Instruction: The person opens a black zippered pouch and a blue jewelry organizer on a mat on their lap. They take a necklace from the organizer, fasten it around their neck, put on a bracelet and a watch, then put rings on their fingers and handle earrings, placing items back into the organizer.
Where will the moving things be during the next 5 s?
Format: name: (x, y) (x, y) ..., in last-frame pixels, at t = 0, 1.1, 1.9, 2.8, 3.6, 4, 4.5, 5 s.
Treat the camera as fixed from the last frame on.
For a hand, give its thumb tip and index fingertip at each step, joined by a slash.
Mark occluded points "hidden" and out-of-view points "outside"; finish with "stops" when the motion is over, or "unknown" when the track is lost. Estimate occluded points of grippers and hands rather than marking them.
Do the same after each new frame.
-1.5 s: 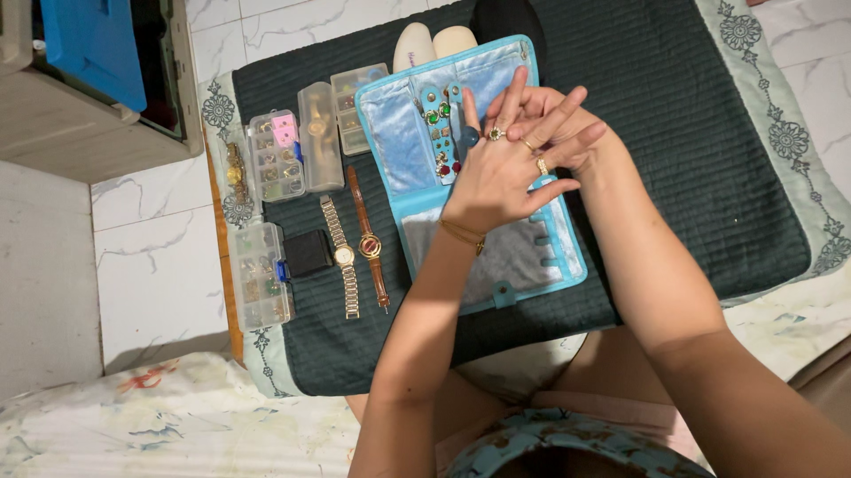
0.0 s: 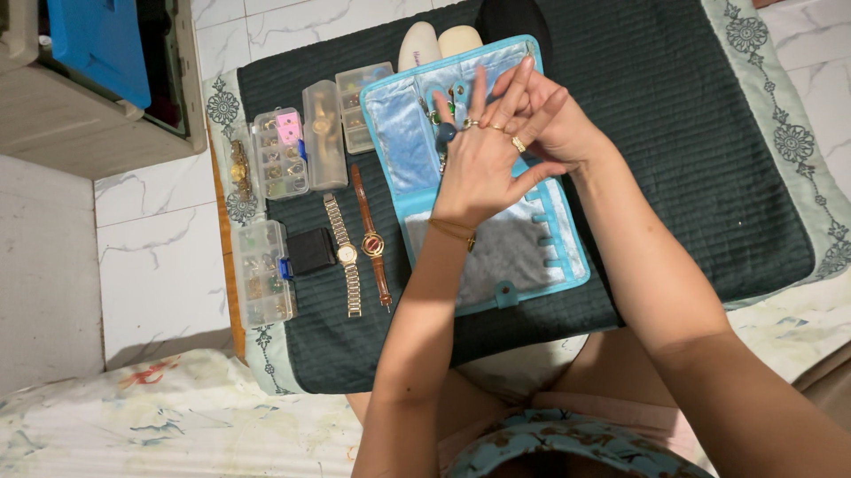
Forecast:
left hand: (570, 171)/(567, 94) (461, 113)/(387, 52) (442, 117)/(384, 55) (433, 114)/(431, 89) (435, 121)/(430, 123) (440, 121)/(432, 112) (433, 112)/(416, 76) (439, 122)/(420, 83)
right hand: (501, 123)/(494, 89) (527, 70)/(523, 63) (468, 140)/(494, 87) (470, 172)/(470, 158) (463, 132)/(465, 118) (457, 125)/(451, 99) (474, 105)/(462, 88) (448, 104)/(448, 92)

